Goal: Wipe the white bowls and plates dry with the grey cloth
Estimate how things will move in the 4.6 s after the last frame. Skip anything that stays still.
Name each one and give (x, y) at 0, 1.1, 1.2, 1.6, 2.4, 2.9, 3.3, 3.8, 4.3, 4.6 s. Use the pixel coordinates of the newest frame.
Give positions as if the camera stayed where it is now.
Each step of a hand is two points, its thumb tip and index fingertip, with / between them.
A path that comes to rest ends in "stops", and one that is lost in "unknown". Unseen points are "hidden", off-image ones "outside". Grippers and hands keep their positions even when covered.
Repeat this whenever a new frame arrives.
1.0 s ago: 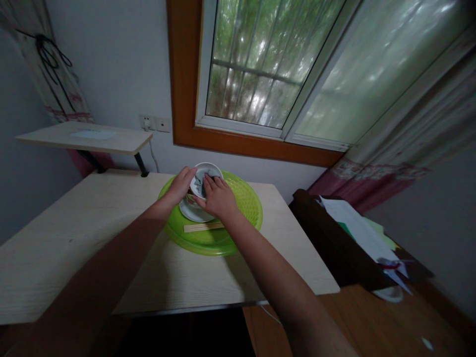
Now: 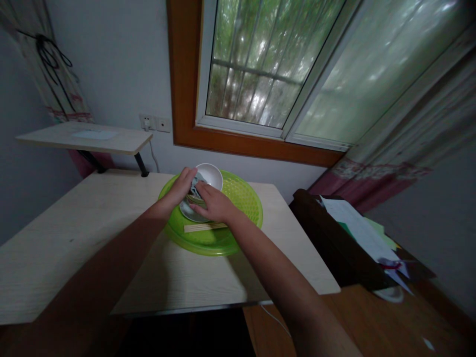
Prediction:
grey cloth: (196, 185) (197, 186) (197, 185) (198, 185) (205, 178) (212, 178) (204, 186) (207, 177) (212, 183) (201, 186)
right hand: (190, 207)/(191, 184) (193, 204)/(192, 188) (194, 203)/(193, 191) (196, 196)/(194, 191) (200, 193)/(201, 184) (200, 189)/(206, 187) (195, 198)/(199, 198) (196, 194)/(199, 181) (200, 190)/(208, 194) (197, 195)/(196, 195)

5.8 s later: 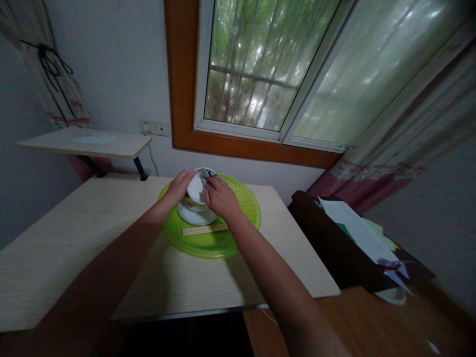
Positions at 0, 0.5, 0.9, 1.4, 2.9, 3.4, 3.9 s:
grey cloth: (207, 178) (205, 187) (194, 192) (200, 182) (228, 191) (230, 217) (230, 217)
right hand: (204, 191)/(204, 184) (199, 196)/(202, 200) (198, 199)/(189, 191) (198, 197)/(194, 179) (225, 190)/(229, 193) (215, 186)/(215, 184) (219, 189)/(216, 187)

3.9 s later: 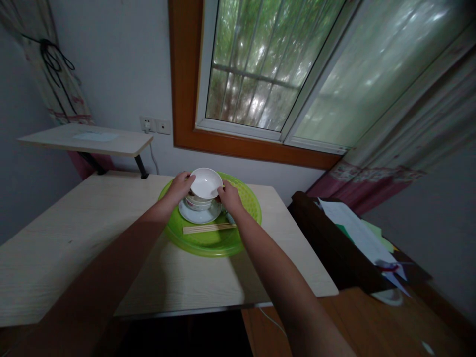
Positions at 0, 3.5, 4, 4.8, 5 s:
white bowl: (206, 183) (197, 198) (197, 201) hidden hidden
stack of white bowls: (199, 203) (196, 216) (191, 219) stops
white patterned plate: (199, 213) (237, 187) (215, 181) (201, 189) (201, 187)
left hand: (196, 176)/(196, 179) (195, 189)/(194, 186) (193, 174)/(198, 179) (185, 174)/(189, 178) (185, 172)/(189, 177)
right hand: (219, 188)/(217, 187) (259, 184)/(256, 181) (236, 186)/(235, 181) (229, 220)/(224, 212) (232, 217)/(227, 215)

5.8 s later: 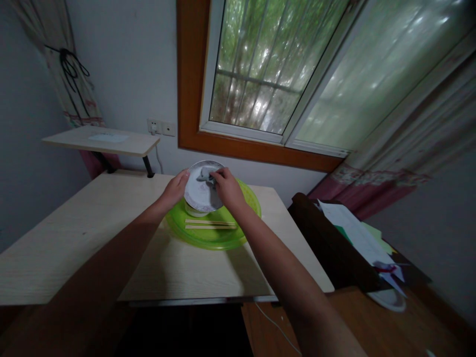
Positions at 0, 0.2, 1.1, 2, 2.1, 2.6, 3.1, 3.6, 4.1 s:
grey cloth: (207, 177) (197, 195) (215, 201) (194, 182) (196, 180) (212, 187) (192, 194) (200, 173) (211, 186)
right hand: (216, 181)/(209, 175) (209, 196)/(200, 193) (222, 202)/(220, 203) (198, 196)/(187, 187) (199, 192)/(190, 182) (215, 193)/(216, 193) (194, 204)/(188, 198) (201, 186)/(201, 172) (216, 189)/(216, 191)

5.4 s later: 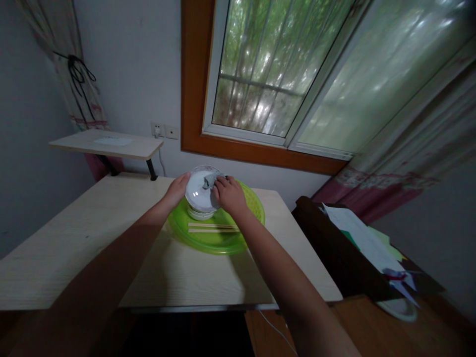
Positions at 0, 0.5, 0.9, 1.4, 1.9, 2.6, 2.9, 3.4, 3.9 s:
grey cloth: (211, 181) (200, 201) (193, 190) (210, 181) (203, 196) (198, 189) (207, 183) (205, 193) (201, 197)
right hand: (214, 188)/(215, 184) (205, 200)/(207, 204) (195, 204)/(190, 193) (211, 188)/(212, 179) (210, 194)/(213, 200) (204, 195)/(200, 184) (211, 188)/(211, 179) (213, 191)/(216, 198) (205, 201)/(205, 186)

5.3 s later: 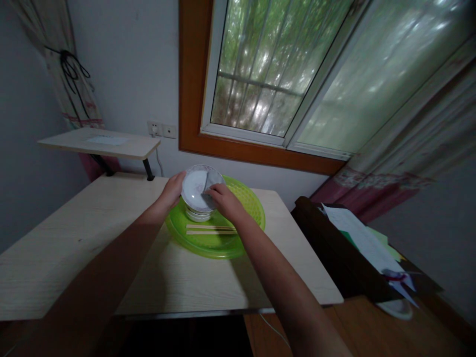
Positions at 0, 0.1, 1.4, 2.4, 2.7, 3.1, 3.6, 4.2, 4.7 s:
grey cloth: (212, 183) (207, 186) (210, 194) (204, 181) (206, 180) (212, 181) (212, 191) (192, 199) (193, 184)
white patterned plate: (203, 188) (204, 188) (202, 186) (208, 199) (206, 199) (206, 197) (204, 188) (204, 190) hidden
left hand: (188, 172)/(192, 176) (188, 172)/(192, 176) (186, 170)/(190, 174) (198, 177)/(201, 180) (198, 178)/(201, 181) (197, 177)/(201, 181) (189, 172)/(192, 176) (190, 174)/(191, 178) unknown
right hand: (212, 197)/(204, 194) (210, 201)/(201, 192) (208, 198)/(211, 196) (201, 199)/(198, 185) (204, 196)/(203, 182) (214, 191)/(210, 182) (214, 198)/(216, 195) (197, 209)/(190, 202) (197, 196)/(193, 186)

